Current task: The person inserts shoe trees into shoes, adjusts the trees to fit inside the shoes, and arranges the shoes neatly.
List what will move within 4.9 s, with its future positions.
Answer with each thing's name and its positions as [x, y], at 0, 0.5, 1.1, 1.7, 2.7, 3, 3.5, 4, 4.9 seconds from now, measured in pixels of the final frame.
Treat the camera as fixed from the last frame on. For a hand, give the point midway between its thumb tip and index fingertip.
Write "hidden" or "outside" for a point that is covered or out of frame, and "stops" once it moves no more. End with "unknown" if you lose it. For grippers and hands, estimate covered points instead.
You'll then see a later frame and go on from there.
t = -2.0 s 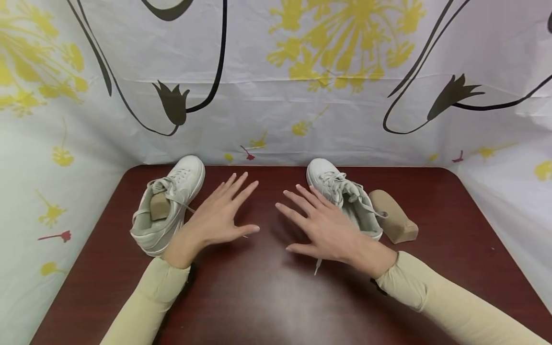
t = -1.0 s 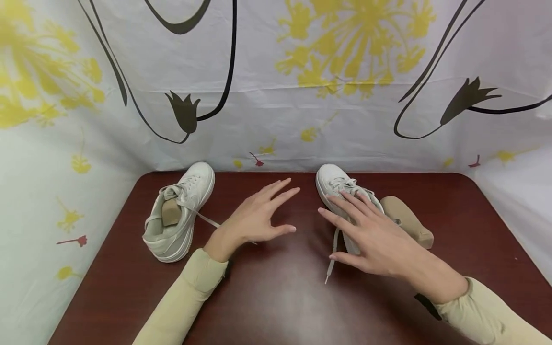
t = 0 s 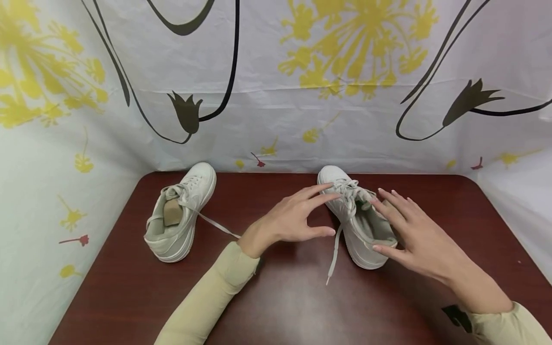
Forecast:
tan shoe tree: [406, 219] [406, 219] [406, 219] [406, 219] [418, 223] [425, 223] [440, 217] [449, 220] [486, 227]
left hand: [343, 214] [354, 217] [360, 215] [362, 209] stops
right hand: [378, 224] [395, 220] [406, 226] [413, 229] [426, 233] [432, 232] [445, 226] [450, 227] [452, 234]

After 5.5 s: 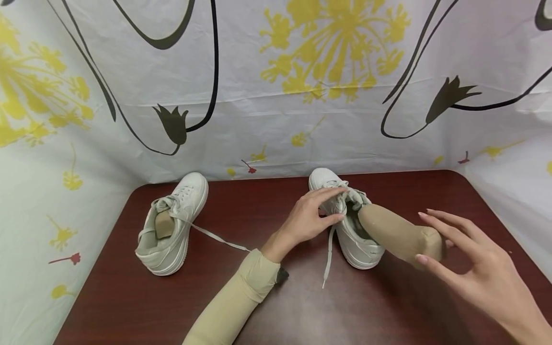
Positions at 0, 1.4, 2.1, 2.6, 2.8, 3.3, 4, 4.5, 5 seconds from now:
tan shoe tree: [400, 235] [388, 237] [383, 232] [378, 226] [378, 225] [373, 225] [368, 224] [365, 222] [364, 221]
right hand: [425, 240] [407, 233] [400, 232] [392, 224] [392, 224] [388, 225] [385, 222] [378, 217] [376, 217]

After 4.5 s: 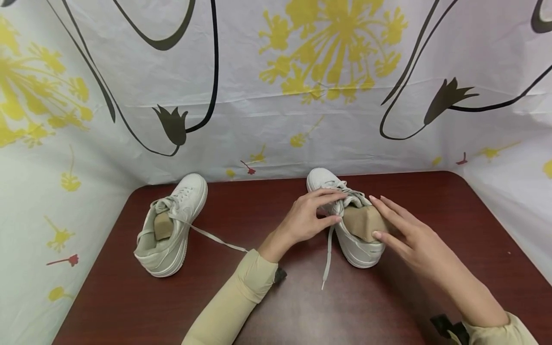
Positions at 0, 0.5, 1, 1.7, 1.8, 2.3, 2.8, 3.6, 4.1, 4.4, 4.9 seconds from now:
right hand: [378, 217] [375, 217] [371, 215] [367, 213] [366, 213] [369, 212] [365, 212] stops

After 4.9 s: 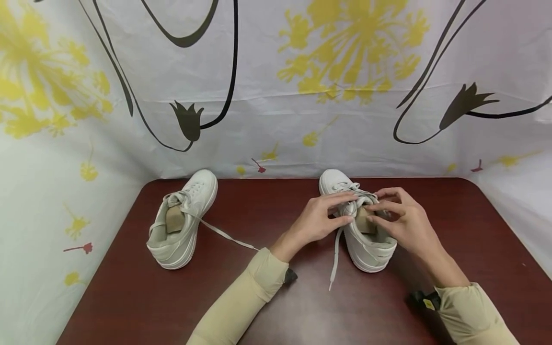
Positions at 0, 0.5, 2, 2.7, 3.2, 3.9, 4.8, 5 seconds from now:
white sneaker: [357, 219] [357, 219] [359, 221] [356, 223] [349, 221] [341, 215] [314, 217] [310, 216]
tan shoe tree: [366, 220] [366, 219] [366, 221] [363, 222] [354, 220] [345, 215] [317, 218] [311, 217]
left hand: [362, 207] [361, 209] [359, 215] [358, 224] [353, 225] [341, 221] [314, 225] [308, 224]
right hand: [374, 215] [379, 217] [390, 226] [384, 227] [377, 227] [365, 224] [335, 226] [330, 225]

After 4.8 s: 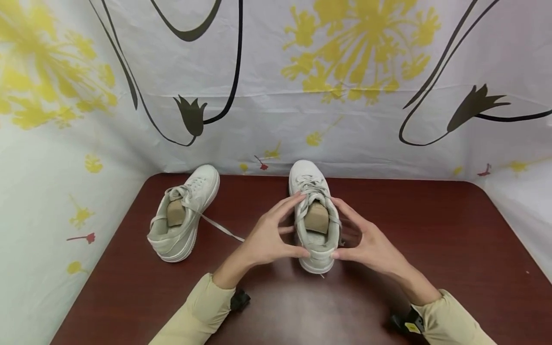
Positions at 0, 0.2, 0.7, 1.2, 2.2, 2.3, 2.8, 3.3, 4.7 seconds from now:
white sneaker: [314, 217] [310, 215] [296, 213] [283, 210] [265, 209] [263, 209] [249, 210] [239, 210] [221, 212]
tan shoe tree: [317, 218] [311, 216] [298, 214] [285, 210] [265, 209] [263, 209] [249, 209] [238, 209] [216, 213]
left hand: [314, 224] [308, 224] [293, 221] [278, 219] [259, 218] [257, 217] [241, 215] [230, 211] [213, 190]
right hand: [335, 226] [330, 226] [315, 222] [301, 218] [279, 216] [277, 215] [262, 215] [251, 213] [226, 218]

